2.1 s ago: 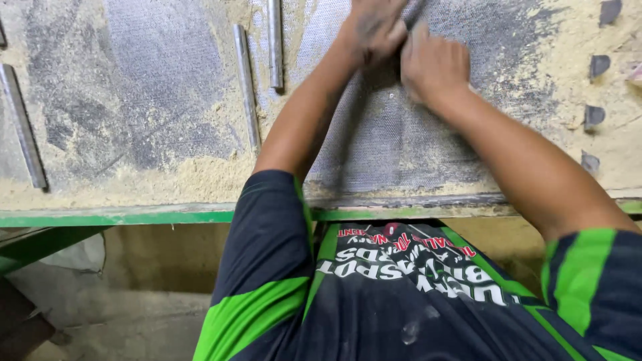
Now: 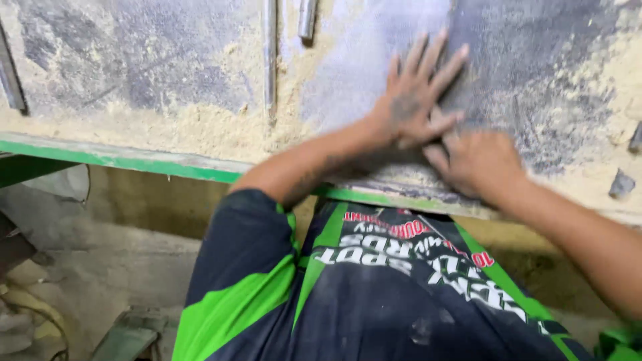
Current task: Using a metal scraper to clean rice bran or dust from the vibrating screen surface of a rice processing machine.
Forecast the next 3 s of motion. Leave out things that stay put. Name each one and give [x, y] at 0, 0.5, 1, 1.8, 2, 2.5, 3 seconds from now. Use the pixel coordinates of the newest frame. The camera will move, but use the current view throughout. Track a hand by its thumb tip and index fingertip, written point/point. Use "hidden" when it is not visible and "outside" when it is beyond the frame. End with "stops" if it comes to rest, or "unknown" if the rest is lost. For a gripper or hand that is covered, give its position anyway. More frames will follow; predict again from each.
left hand: [460, 119]/[463, 48] [453, 67]/[454, 4] [515, 26]/outside [378, 74]/[348, 28] [317, 140]/[295, 112] [257, 182]/[233, 167] [252, 179]/[236, 166]
right hand: [426, 155]/[441, 123] [415, 110]/[441, 96] [466, 55]/[494, 62] outside [534, 14]/[548, 4] outside outside

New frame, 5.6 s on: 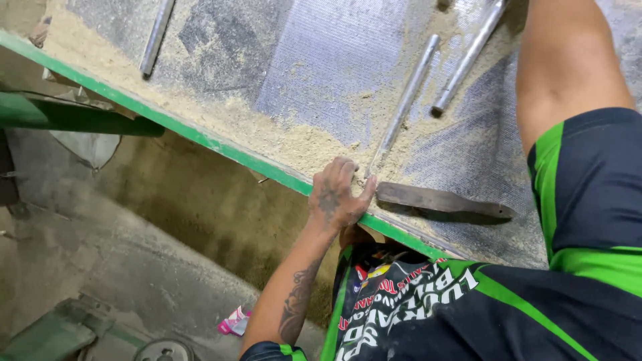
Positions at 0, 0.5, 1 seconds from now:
left hand: [373, 178]/[356, 169] [367, 176]/[351, 168] [431, 165]/[417, 140]

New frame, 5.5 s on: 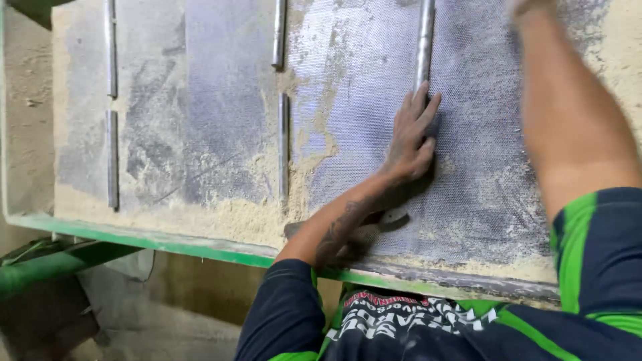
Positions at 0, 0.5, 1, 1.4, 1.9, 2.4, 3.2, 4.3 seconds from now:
flat dark metal scraper: [361, 221] [361, 221] [361, 221] [361, 221] [361, 221] [361, 221] [348, 216] [425, 177]
long shiny metal rod: [424, 55] [421, 63] [422, 114] [425, 121] [424, 149] [423, 154] [411, 144] [411, 144]
left hand: [427, 143]/[436, 93] [427, 142]/[435, 93] [386, 108]/[396, 82] [356, 146]/[364, 142] [274, 214]/[281, 205] [268, 220]/[276, 209] [291, 224]/[290, 210] [433, 155]/[427, 106]

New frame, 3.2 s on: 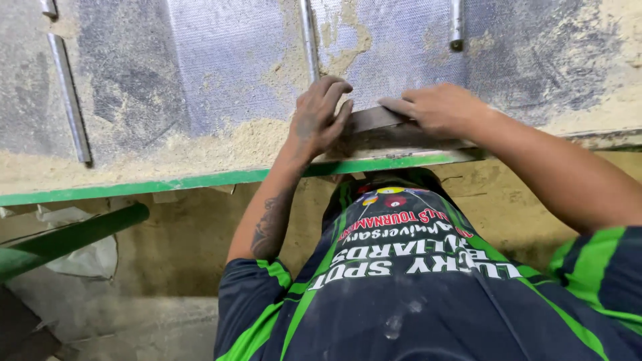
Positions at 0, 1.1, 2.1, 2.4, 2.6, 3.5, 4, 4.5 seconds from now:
flat dark metal scraper: [386, 116] [462, 64] [391, 78] [440, 20] [459, 101] [344, 126] [368, 129] outside
left hand: [351, 106]/[349, 90] [484, 22]/outside [194, 162]/[204, 138] [192, 170]/[204, 149] [190, 175]/[203, 155] [261, 265]/[260, 256] [354, 138]/[343, 112] [285, 111]/[276, 88]
right hand: [413, 120]/[386, 95] [451, 82]/[463, 68] [394, 97]/[393, 58] [444, 58]/[446, 16] [462, 109]/[449, 81] [363, 142]/[346, 117] [372, 145]/[375, 125] outside

